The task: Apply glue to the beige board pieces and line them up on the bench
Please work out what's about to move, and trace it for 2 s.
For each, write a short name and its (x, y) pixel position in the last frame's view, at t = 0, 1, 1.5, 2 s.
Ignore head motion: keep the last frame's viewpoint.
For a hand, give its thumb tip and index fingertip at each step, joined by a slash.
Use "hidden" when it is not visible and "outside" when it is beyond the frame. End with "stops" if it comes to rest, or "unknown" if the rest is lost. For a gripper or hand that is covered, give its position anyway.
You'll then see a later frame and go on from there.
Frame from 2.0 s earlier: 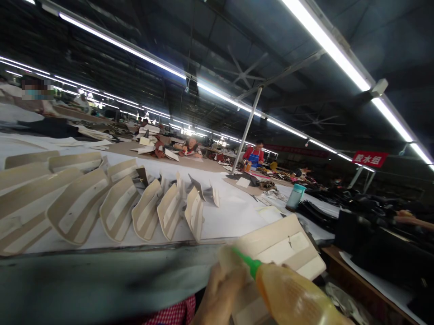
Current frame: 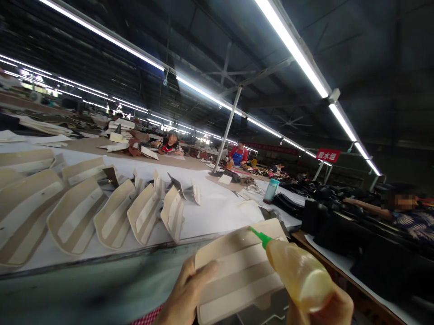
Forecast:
right hand: (288, 275)/(313, 280) (292, 266)/(319, 277) (302, 261)/(333, 277) (305, 261)/(339, 277)

